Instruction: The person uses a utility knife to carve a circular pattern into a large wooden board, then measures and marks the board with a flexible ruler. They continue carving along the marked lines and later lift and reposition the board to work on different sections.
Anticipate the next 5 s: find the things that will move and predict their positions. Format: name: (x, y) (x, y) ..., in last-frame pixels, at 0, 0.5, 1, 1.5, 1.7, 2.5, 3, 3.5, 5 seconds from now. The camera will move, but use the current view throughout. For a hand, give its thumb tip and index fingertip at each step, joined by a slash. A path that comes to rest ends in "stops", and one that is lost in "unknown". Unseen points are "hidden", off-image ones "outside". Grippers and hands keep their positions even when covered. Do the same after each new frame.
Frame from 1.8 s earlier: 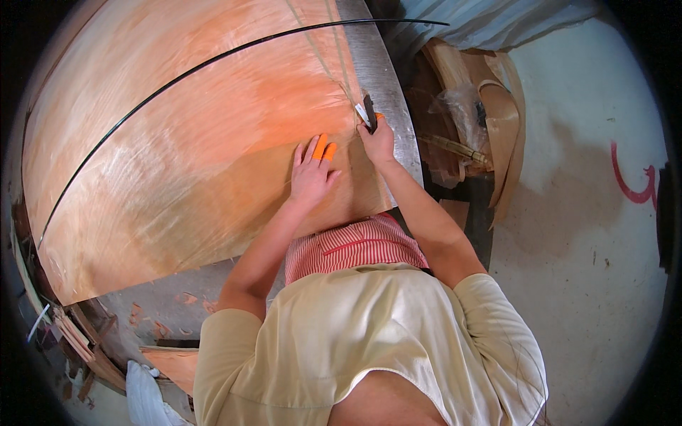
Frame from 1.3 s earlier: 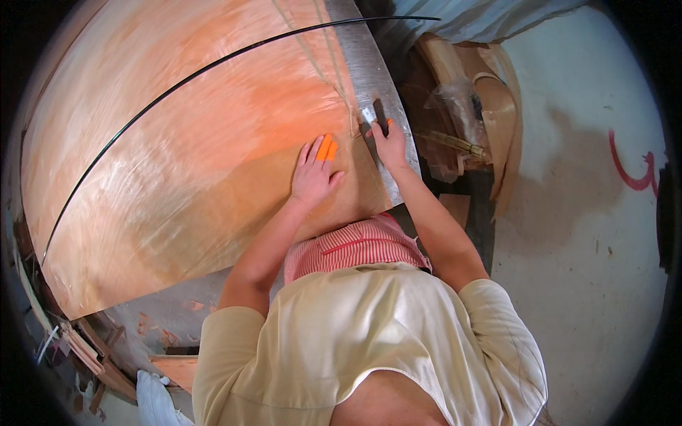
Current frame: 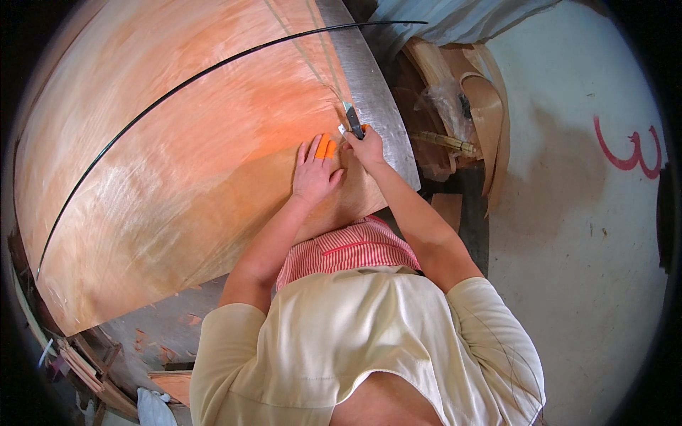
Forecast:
black utility knife: (354, 121) (360, 119) (365, 130) (365, 128) (364, 123) (353, 124) (354, 132) (403, 173) (271, 283)
short white tape piece: (342, 129) (342, 129) (342, 129) (341, 128) (342, 128) (344, 127) (348, 133) (349, 139) (320, 183)
left hand: (340, 171)/(331, 144) (341, 171)/(330, 144) (341, 171)/(331, 144) (341, 171)/(331, 144) (341, 171)/(331, 144) (344, 168)/(340, 137) (346, 166)/(339, 138) (347, 170)/(354, 150) (227, 347)/(215, 336)
right hand: (347, 134)/(354, 135) (348, 130)/(355, 131) (349, 126)/(353, 129) (350, 122)/(354, 124) (349, 120)/(354, 122) (347, 135)/(357, 132) (350, 144)/(364, 141) (392, 180)/(393, 179) (273, 288)/(272, 285)

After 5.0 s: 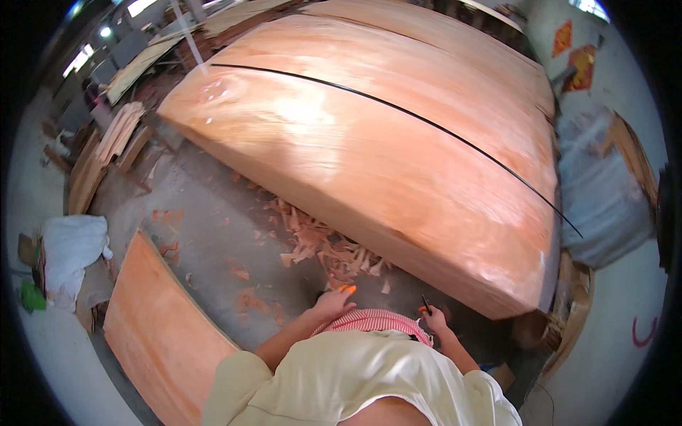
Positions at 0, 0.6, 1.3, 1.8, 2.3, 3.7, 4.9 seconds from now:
black utility knife: (426, 306) (261, 94) (214, 44) (253, 75) (201, 132) (394, 299) (556, 316)
long white tape strip: hidden hidden (183, 42) (217, 73) (177, 123) (396, 259) (562, 302)
left hand: (353, 305)/(351, 289) (237, 259)/(234, 252) (195, 225)/(195, 226) (192, 183)/(194, 182) (195, 144)/(201, 137) (393, 266)/(419, 256) (515, 262)/(517, 251)
right hand: (424, 310)/(422, 308) (250, 102)/(253, 98) (203, 48)/(206, 50) (254, 66)/(252, 70) (196, 132)/(199, 132) (383, 287)/(380, 291) (549, 310)/(546, 313)

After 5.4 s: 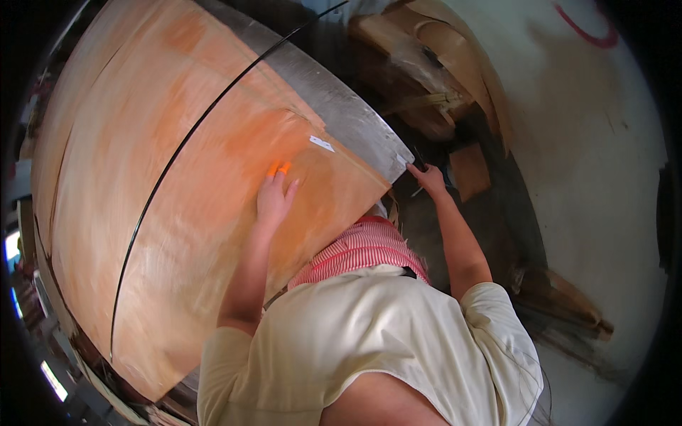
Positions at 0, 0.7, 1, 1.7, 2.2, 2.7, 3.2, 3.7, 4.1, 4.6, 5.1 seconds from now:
black utility knife: (419, 162) (352, 115) (314, 107) (305, 98) (295, 99) (295, 105) (293, 103) (294, 107) (298, 93) (305, 111) (301, 108)
left hand: (296, 182)/(284, 165) (297, 160)/(277, 142) (298, 159)/(278, 142) (295, 125)/(296, 128) (297, 120)/(306, 120) (273, 122)/(282, 122) (288, 121)/(297, 128) (271, 115)/(279, 119) (264, 136)/(268, 138) (278, 155)/(273, 151) (279, 143)/(272, 141)
right hand: (410, 168)/(420, 174) (344, 125)/(351, 119) (312, 114)/(320, 110) (304, 116)/(314, 113) (300, 100)/(311, 100) (301, 101)/(310, 99) (301, 99)/(309, 99) (302, 102)/(309, 101) (305, 95)/(314, 99) (302, 120)/(306, 122) (298, 120)/(300, 115)

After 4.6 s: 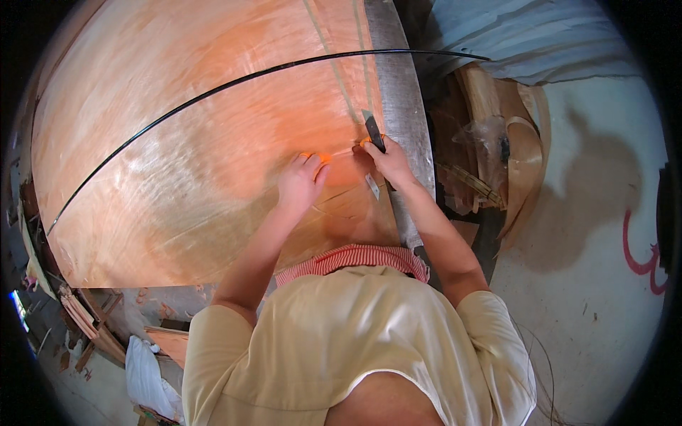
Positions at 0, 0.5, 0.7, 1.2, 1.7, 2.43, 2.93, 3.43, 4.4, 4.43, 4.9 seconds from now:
black utility knife: (375, 135) (375, 132) (375, 130) (372, 125) (380, 123) (376, 126) (379, 116) (375, 121) (370, 118) stops
thin wood veneer strip: (342, 152) (344, 147) (348, 144) (351, 139) (348, 149) (357, 138) hidden hidden hidden hidden hidden
left hand: (326, 170)/(323, 162) (332, 154)/(326, 147) (334, 152)/(328, 147) (335, 152)/(330, 149) (340, 155)/(336, 151) (345, 160)/(343, 150) (346, 162)/(344, 147) (341, 163)/(339, 141) (347, 166)/(345, 142) stops
right hand: (367, 143)/(368, 145) (365, 143)/(368, 137) (367, 146)/(375, 133) (366, 137)/(376, 134) (373, 134)/(381, 130) (367, 143)/(378, 136) (363, 132)/(378, 121) (366, 138)/(378, 130) stops

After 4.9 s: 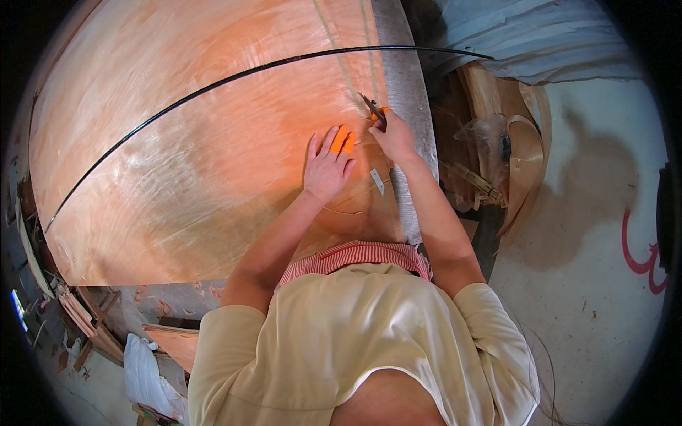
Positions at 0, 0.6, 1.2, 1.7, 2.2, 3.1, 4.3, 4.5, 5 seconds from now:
black utility knife: (375, 113) (376, 126) (372, 123) (399, 127) (443, 225) (420, 205) (380, 153) (387, 171) (389, 175)
long white tape strip: hidden hidden hidden hidden (425, 231) (391, 194) (360, 137) (361, 142) (363, 143)
left hand: (352, 161)/(351, 137) (350, 160)/(350, 138) (349, 159)/(349, 143) (352, 161)/(356, 140) (349, 160)/(352, 140) (351, 159)/(352, 141) (349, 157)/(348, 127) (351, 158)/(345, 131) (351, 145)/(350, 125)
right hand: (374, 129)/(381, 123) (373, 138)/(380, 131) (373, 135)/(379, 128) (395, 131)/(404, 122) (433, 232)/(433, 230) (402, 202)/(402, 210) (363, 144)/(363, 149) (370, 162)/(372, 169) (373, 164)/(376, 171)

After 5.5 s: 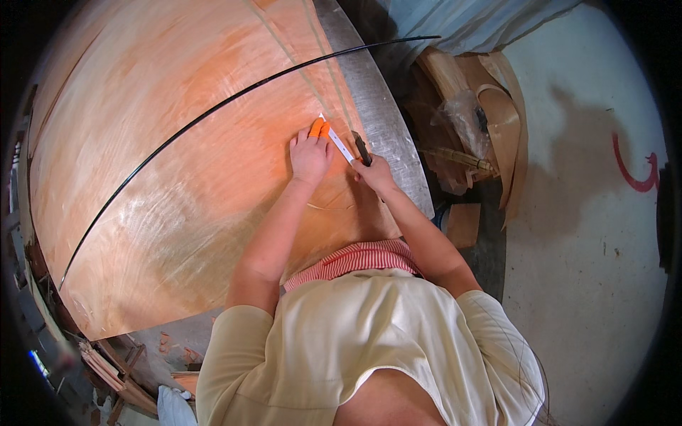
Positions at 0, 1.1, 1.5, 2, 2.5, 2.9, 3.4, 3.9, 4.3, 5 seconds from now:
left hand: (330, 145)/(323, 132) (327, 151)/(321, 138) (328, 146)/(321, 138) (330, 145)/(323, 139) (329, 146)/(323, 128) (328, 146)/(324, 130) (326, 146)/(323, 132) (353, 191)/(347, 163) (355, 199)/(352, 168) (312, 180)/(292, 157)
right hand: (353, 162)/(358, 168) (359, 148)/(365, 158) (355, 162)/(357, 168) (354, 164)/(358, 168) (353, 164)/(358, 168) (359, 170)/(363, 175) (358, 170)/(362, 174) (358, 169)/(360, 174) (360, 172)/(363, 175) (361, 167)/(363, 170)

